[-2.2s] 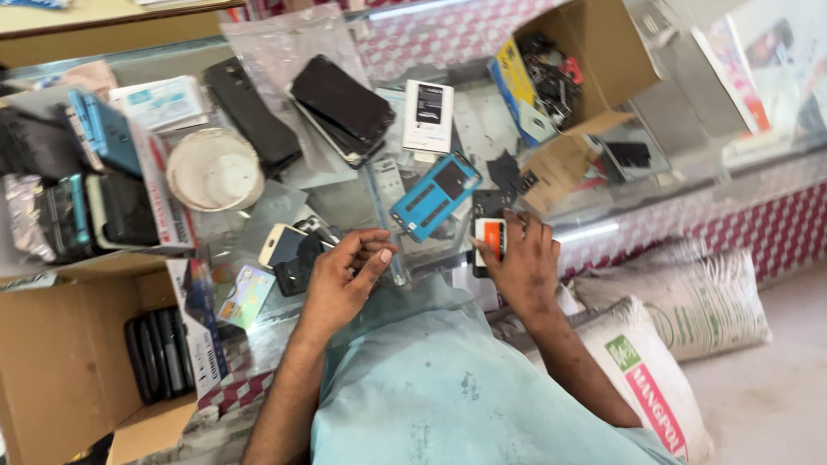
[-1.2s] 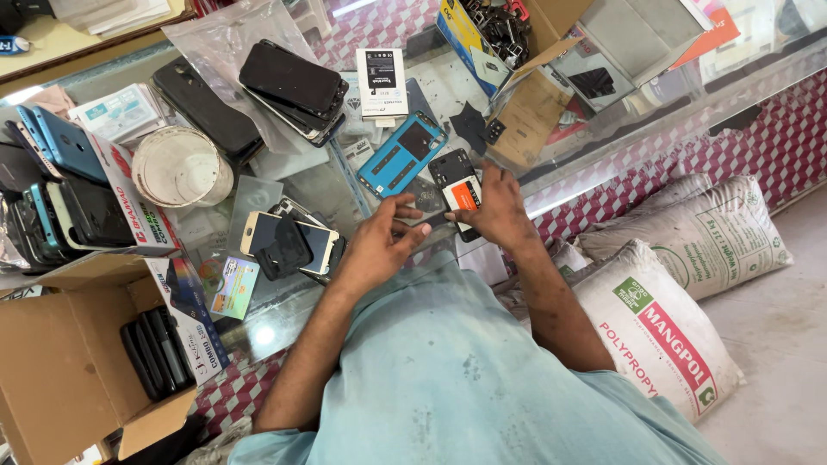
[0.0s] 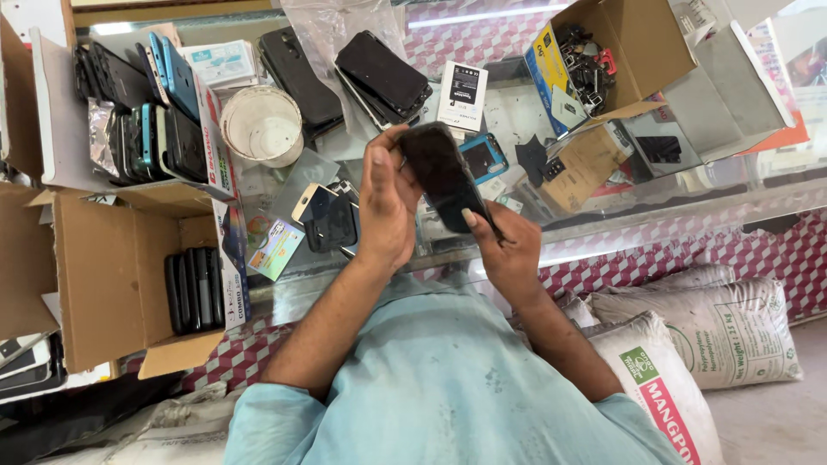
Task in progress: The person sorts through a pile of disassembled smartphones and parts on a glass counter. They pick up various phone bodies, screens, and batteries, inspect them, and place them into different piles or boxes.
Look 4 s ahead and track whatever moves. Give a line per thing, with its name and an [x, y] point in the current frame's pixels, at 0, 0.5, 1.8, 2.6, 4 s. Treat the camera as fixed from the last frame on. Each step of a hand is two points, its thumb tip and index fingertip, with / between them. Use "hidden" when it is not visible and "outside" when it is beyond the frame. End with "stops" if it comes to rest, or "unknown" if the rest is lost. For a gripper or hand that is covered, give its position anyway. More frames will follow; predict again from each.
black phone with orange battery: [443, 177] [446, 171] [429, 166] [420, 134] [362, 70]
left hand: [371, 150]/[406, 126] [443, 181]/[413, 135] [413, 210]/[386, 146] [427, 185]/[410, 170] [324, 205]/[322, 197]
right hand: [469, 217]/[471, 207] [442, 218]/[468, 172] [490, 180]/[480, 152] [414, 207]/[437, 132] [372, 132]/[401, 54]

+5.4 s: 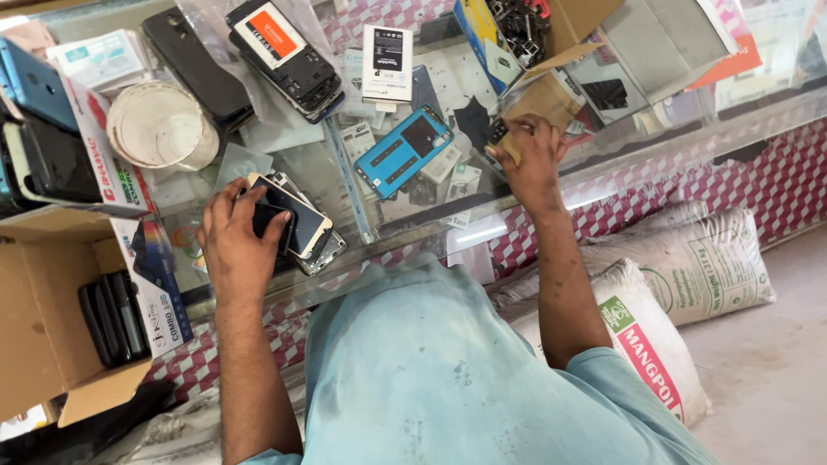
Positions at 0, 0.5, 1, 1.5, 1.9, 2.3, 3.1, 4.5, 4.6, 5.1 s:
small camera lens cover: [496, 130] [503, 130] [533, 114] [450, 183] [430, 178] [419, 172] [397, 168] [372, 163] [373, 160] [409, 179]
left hand: [290, 218]/[261, 189] [290, 220]/[264, 180] [288, 205]/[266, 177] [438, 204]/[430, 167] [414, 187]/[406, 155] [420, 185]/[406, 141] [380, 172]/[375, 155] [355, 176]/[348, 163] [354, 173]/[349, 165] [394, 187]/[391, 180]
right hand: [491, 153]/[505, 122] [501, 147]/[516, 122] [535, 132]/[553, 100] [463, 184]/[464, 182] [460, 184]/[461, 154] [448, 191]/[447, 162] [494, 146]/[470, 119] [503, 155]/[490, 173] [485, 153]/[479, 180] [423, 193]/[421, 166]

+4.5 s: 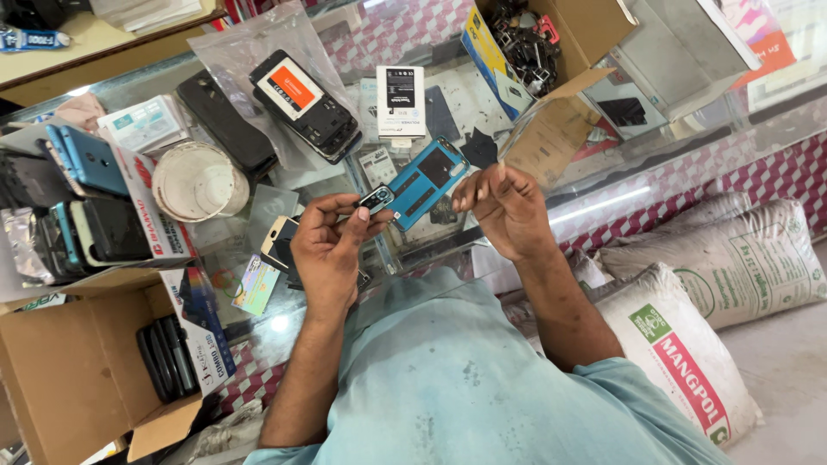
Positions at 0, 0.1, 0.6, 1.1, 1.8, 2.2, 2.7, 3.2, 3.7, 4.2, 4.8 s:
small camera lens cover: [376, 200] [376, 198] [413, 210] [516, 183] [511, 179] [511, 179] [511, 179] [511, 179] [508, 167] [514, 171] [522, 151]
white battery box: [401, 102] [401, 102] [401, 102] [405, 93] [438, 191] [399, 221] [399, 263] [396, 257] [406, 242] [440, 222] [440, 222]
left hand: [361, 212]/[355, 200] [361, 209]/[356, 202] [401, 218]/[398, 210] [430, 116]/[389, 79] [443, 224]/[410, 129] [382, 234]/[351, 191] [401, 280]/[382, 228] [401, 303]/[389, 218] [408, 276]/[395, 220] [434, 262]/[424, 213] [436, 257]/[422, 206]
right hand: [501, 183]/[490, 200] [485, 181]/[481, 206] [429, 221]/[424, 196] [501, 176]/[505, 165] [449, 244]/[468, 172] [451, 244]/[472, 187] [455, 263]/[471, 261] [450, 277]/[461, 273] [506, 178]/[514, 156] [501, 185]/[514, 147] [534, 156]/[540, 153]

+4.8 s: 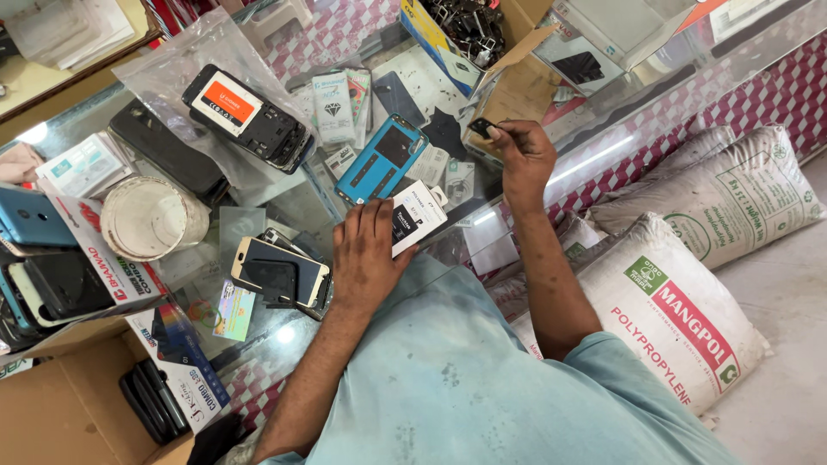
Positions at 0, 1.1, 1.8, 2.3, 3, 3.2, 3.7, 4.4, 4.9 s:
small camera lens cover: [482, 128] [482, 162] [477, 158] [458, 139] [486, 73] hidden hidden hidden hidden
white battery box: [408, 217] [408, 217] [408, 217] [408, 217] [408, 217] [408, 217] [408, 217] [393, 203] [402, 204]
left hand: [412, 250]/[388, 201] [404, 248]/[385, 198] [406, 248]/[385, 200] [406, 247]/[383, 201] [407, 249]/[383, 204] [410, 247]/[383, 199] [408, 248]/[385, 202] [394, 237]/[373, 190] [355, 289]/[323, 260]
right hand: [496, 130]/[502, 126] [496, 164]/[502, 169] [488, 162]/[496, 170] [470, 145]/[477, 148] [496, 82]/[498, 82] [504, 32]/[524, 3] [514, 147]/[520, 134] [465, 84]/[561, 29] [402, 167]/[407, 115]

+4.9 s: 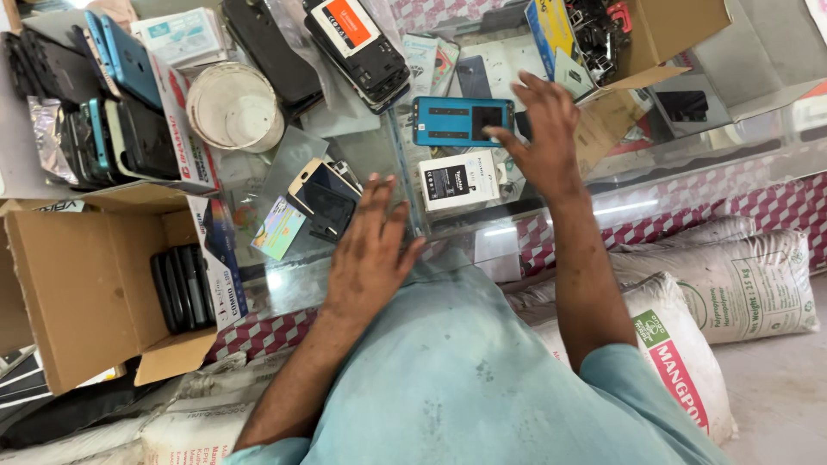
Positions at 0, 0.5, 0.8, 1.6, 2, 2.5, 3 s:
blue phone back cover: [464, 121] [450, 117] [362, 161] [338, 200] [340, 230] [356, 213] [374, 199]
thin black sheet piece: [328, 207] [328, 207] [328, 207] [288, 212] [329, 199] [348, 207] [370, 185]
left hand: [422, 241]/[403, 202] [295, 238]/[264, 218] [313, 242]/[285, 222] [299, 254]/[250, 230] [332, 237]/[290, 210] [353, 236]/[320, 206] [346, 221]/[316, 192]
right hand: [492, 140]/[520, 90] [469, 134]/[467, 123] [401, 174]/[390, 168] [361, 257]/[332, 238] [357, 274]/[350, 224] [371, 225]/[389, 165] [366, 213]/[395, 147]

